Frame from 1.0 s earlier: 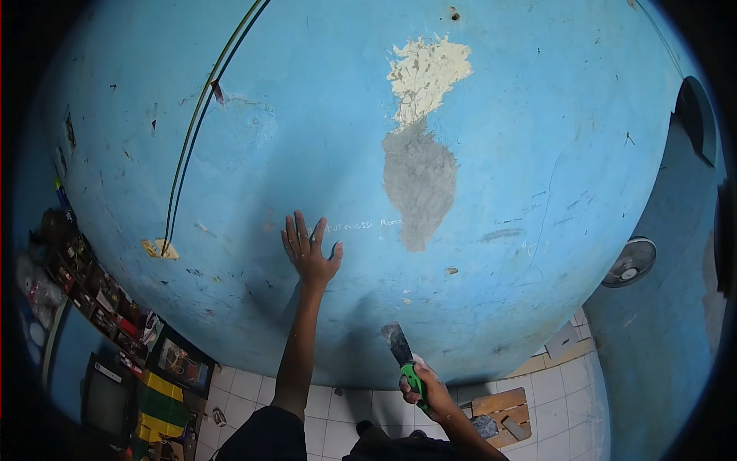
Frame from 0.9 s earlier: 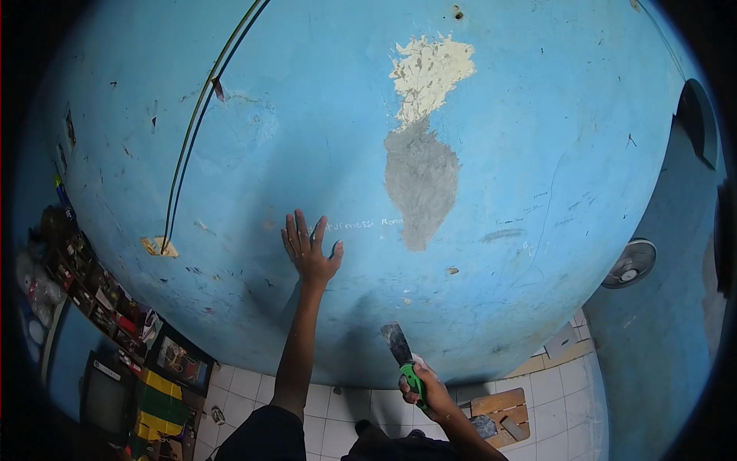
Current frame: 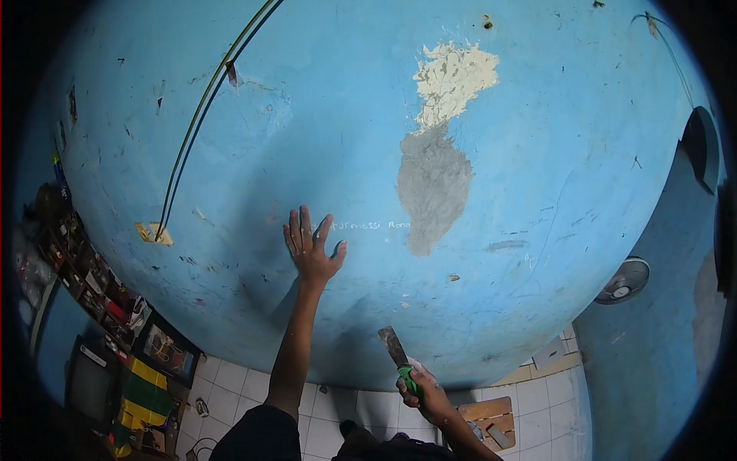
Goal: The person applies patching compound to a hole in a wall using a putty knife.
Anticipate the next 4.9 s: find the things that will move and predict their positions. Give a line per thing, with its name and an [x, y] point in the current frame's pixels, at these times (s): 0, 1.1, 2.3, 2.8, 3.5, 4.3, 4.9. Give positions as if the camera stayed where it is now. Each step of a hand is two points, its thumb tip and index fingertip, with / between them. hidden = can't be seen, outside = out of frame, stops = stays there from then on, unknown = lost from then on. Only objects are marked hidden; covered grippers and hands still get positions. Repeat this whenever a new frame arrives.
putty knife with green handle: [403, 366] [399, 369] [423, 287] stops
right hand: [411, 372]/[400, 360] [408, 375]/[398, 362] [433, 291]/[410, 289] [432, 291]/[430, 280] [431, 288]/[425, 283] [430, 282]/[417, 289] [434, 286]/[418, 293]

